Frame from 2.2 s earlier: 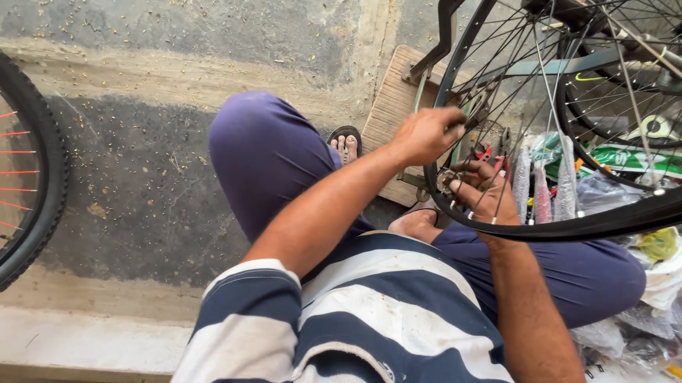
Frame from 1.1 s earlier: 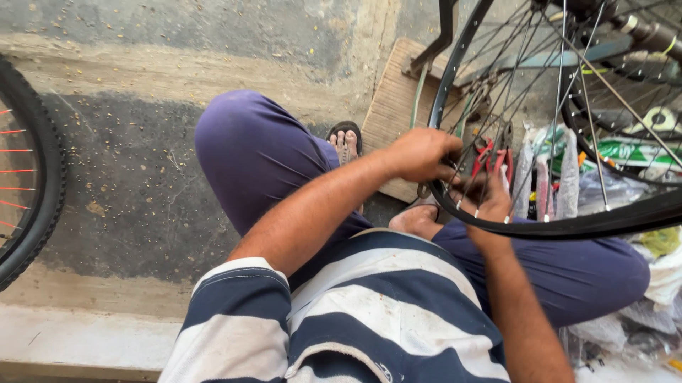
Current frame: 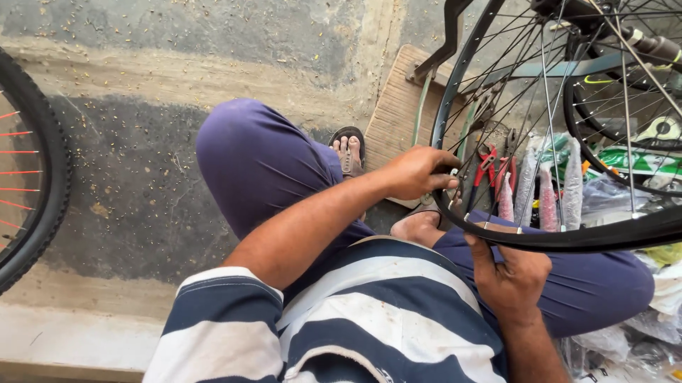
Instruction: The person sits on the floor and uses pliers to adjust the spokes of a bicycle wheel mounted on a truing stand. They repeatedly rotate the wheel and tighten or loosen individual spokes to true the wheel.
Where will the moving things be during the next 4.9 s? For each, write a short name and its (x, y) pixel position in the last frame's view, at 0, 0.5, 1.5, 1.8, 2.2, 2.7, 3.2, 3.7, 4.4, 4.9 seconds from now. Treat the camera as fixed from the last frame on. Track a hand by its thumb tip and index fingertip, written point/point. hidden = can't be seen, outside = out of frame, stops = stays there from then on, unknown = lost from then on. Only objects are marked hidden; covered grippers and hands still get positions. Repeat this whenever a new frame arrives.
black spoked bicycle wheel without tyre: (570, 74) (583, 61) (579, 43) (573, 74) (572, 77) (585, 56) (574, 69) (582, 62) (569, 66) (573, 71)
small round metal spoke wrench: (453, 177) (451, 186) (465, 175) (450, 181) (458, 190) (450, 189) (445, 173) (452, 182) (463, 181) (454, 169)
left hand: (455, 184)/(458, 164) (448, 196)/(460, 180) (466, 144)/(469, 131) (469, 161)/(472, 149) (459, 195)/(463, 177) (458, 187)/(463, 173) (452, 169)/(453, 154) (456, 191)/(463, 177) (462, 136)/(465, 124) (473, 147)/(479, 128)
right hand: (468, 231)/(475, 226) (474, 235)/(484, 226) (467, 178)/(471, 160) (452, 181)/(450, 165) (462, 200)/(467, 184) (448, 215)/(455, 205) (459, 226)/(466, 218) (475, 233)/(484, 221) (465, 193)/(470, 175) (454, 164)/(455, 152)

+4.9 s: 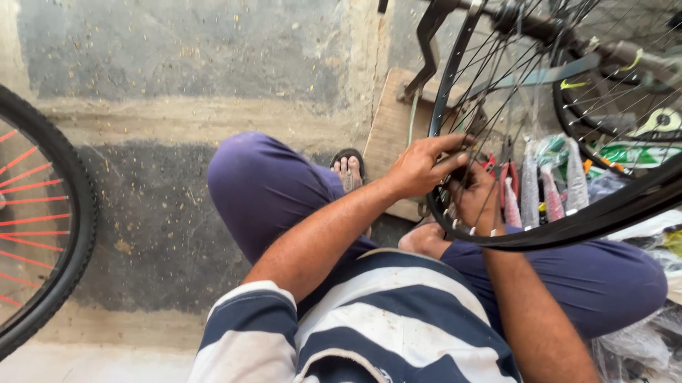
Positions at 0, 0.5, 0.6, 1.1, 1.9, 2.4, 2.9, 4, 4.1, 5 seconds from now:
black spoked bicycle wheel without tyre: (549, 80) (551, 25) (552, 18) (542, 15) (546, 23) (547, 24) (596, 58) (535, 118) (535, 116) (538, 94)
small round metal spoke wrench: (452, 181) hidden hidden hidden hidden (439, 169) hidden (455, 191) (453, 191) (451, 181)
left hand: (465, 159)/(469, 140) (452, 146)/(459, 127) (453, 143)/(463, 124) (448, 139)/(452, 121) (451, 140)/(455, 123) (452, 139)/(455, 121) (480, 238)/(484, 213) (430, 228)/(438, 213) (431, 230)/(440, 214) (472, 157)/(454, 117)
right hand: (451, 176)/(451, 165) (415, 158)/(425, 146) (414, 152)/(425, 140) (419, 147)/(429, 129) (425, 161)/(439, 142) (425, 162)/(431, 138) (474, 164)/(496, 152) (452, 183)/(446, 187) (453, 182)/(446, 187) (452, 184)/(449, 172)

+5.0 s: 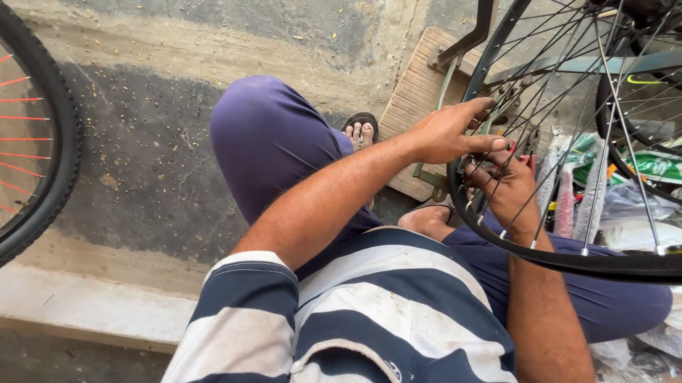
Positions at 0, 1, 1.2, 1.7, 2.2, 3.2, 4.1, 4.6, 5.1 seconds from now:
black spoked bicycle wheel without tyre: (597, 85) (616, 82) (609, 81) (614, 79) (621, 74) (650, 44) (627, 73) (633, 19) (671, 2)
small round metal spoke wrench: (471, 167) (518, 226) (478, 192) (485, 159) (467, 162) (483, 191) (470, 174) (472, 177) (471, 169)
left hand: (502, 146)/(490, 96) (572, 174)/(525, 107) (531, 170)/(512, 97) (499, 128)/(502, 110) (490, 136)/(498, 126) (486, 199)/(494, 181) (471, 186)/(479, 163) (468, 187)/(473, 167) (472, 178)/(473, 156)
right hand: (472, 170)/(471, 157) (538, 220)/(522, 205) (465, 198)/(478, 181) (488, 165)/(486, 147) (469, 166)/(472, 153) (489, 231)/(495, 222) (470, 217)/(478, 210) (472, 219)/(480, 211) (466, 200)/(480, 184)

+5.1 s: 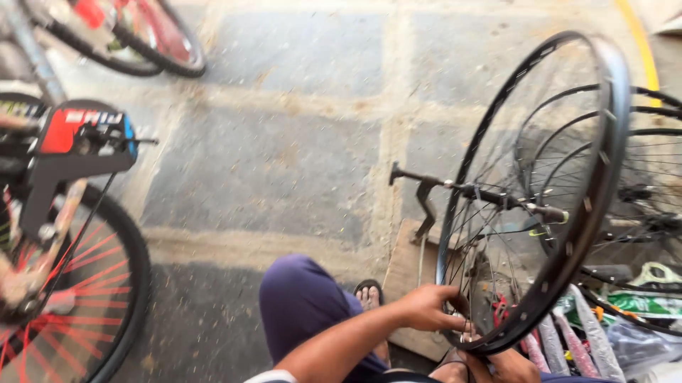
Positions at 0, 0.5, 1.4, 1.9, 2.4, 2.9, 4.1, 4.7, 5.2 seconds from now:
black spoked bicycle wheel without tyre: (527, 199) (513, 198) (529, 218) (525, 239) (523, 238) (519, 236) (529, 252) (531, 256) (536, 253)
small round metal spoke wrench: (460, 320) (452, 312) (461, 319) (463, 321) (454, 316) (453, 324) (457, 324) (457, 343) (477, 302)
left hand: (463, 328)/(460, 310) (455, 321)/(452, 297) (467, 298)/(462, 293) (463, 293)/(459, 284) (464, 293)/(460, 281) (465, 292)/(455, 263) (476, 303)/(464, 276) (474, 304)/(465, 277) (489, 372)/(481, 342)
right hand: (467, 351)/(471, 333) (455, 331)/(454, 312) (459, 311)/(458, 298) (469, 328)/(466, 313) (445, 325)/(452, 314) (454, 327)/(448, 313) (451, 323)/(457, 304) (457, 348)/(453, 336) (473, 305)/(475, 292)

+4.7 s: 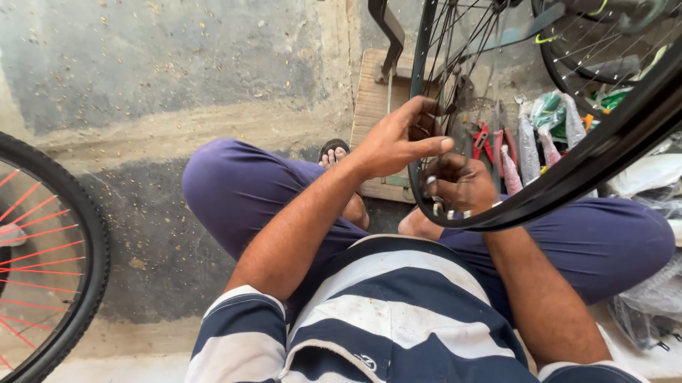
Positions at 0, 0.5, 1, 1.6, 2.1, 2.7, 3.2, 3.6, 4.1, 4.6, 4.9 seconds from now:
black spoked bicycle wheel without tyre: (527, 64) (544, 63) (514, 80) (512, 80) (513, 75) (523, 75) (517, 75) (517, 47) (520, 43) (521, 19) (513, 24)
small round metal spoke wrench: (430, 183) (453, 134) (457, 154) (444, 161) (462, 152) (461, 152) (455, 147) (432, 152) (434, 158) (444, 148) (451, 182)
left hand: (449, 144)/(440, 109) (464, 231)/(455, 199) (411, 211)/(418, 193) (428, 220)/(426, 196) (411, 205)/(413, 186) (432, 231)/(431, 210) (420, 199)/(422, 182) (437, 129)/(441, 116) (433, 164)/(435, 146) (442, 159)/(441, 138) (444, 188)/(470, 176)
right hand: (430, 188)/(426, 176) (448, 138)/(451, 122) (464, 160)/(458, 153) (446, 160)/(444, 165) (451, 147)/(453, 159) (449, 146)/(457, 151) (454, 154)/(456, 139) (433, 154)/(432, 139) (438, 181)/(443, 163) (427, 194)/(430, 187) (453, 215)/(458, 205)

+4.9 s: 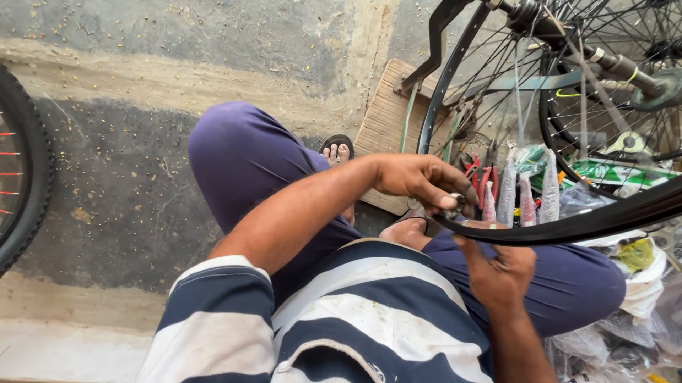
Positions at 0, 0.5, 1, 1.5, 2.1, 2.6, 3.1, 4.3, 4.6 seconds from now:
black spoked bicycle wheel without tyre: (554, 74) (545, 90) (541, 89) (553, 84) (544, 91) (543, 95) (539, 97) (592, 54) (570, 33)
small round metal spoke wrench: (455, 202) (435, 151) (441, 186) (443, 190) (448, 171) (431, 185) (433, 189) (431, 176) (423, 162)
left hand: (451, 206)/(472, 201) (447, 166)/(452, 149) (443, 196)/(452, 181) (454, 203)/(438, 179) (458, 153)/(449, 116) (459, 154)/(451, 117) (459, 157)/(452, 120) (453, 158)/(447, 127) (454, 151)/(444, 127)
right hand: (455, 233)/(460, 225) (463, 237)/(473, 223) (469, 239)/(480, 225) (466, 241)/(474, 228) (445, 182)/(448, 168) (437, 189)/(427, 171) (435, 191)/(426, 174) (424, 173)/(419, 162) (407, 168)/(422, 156)

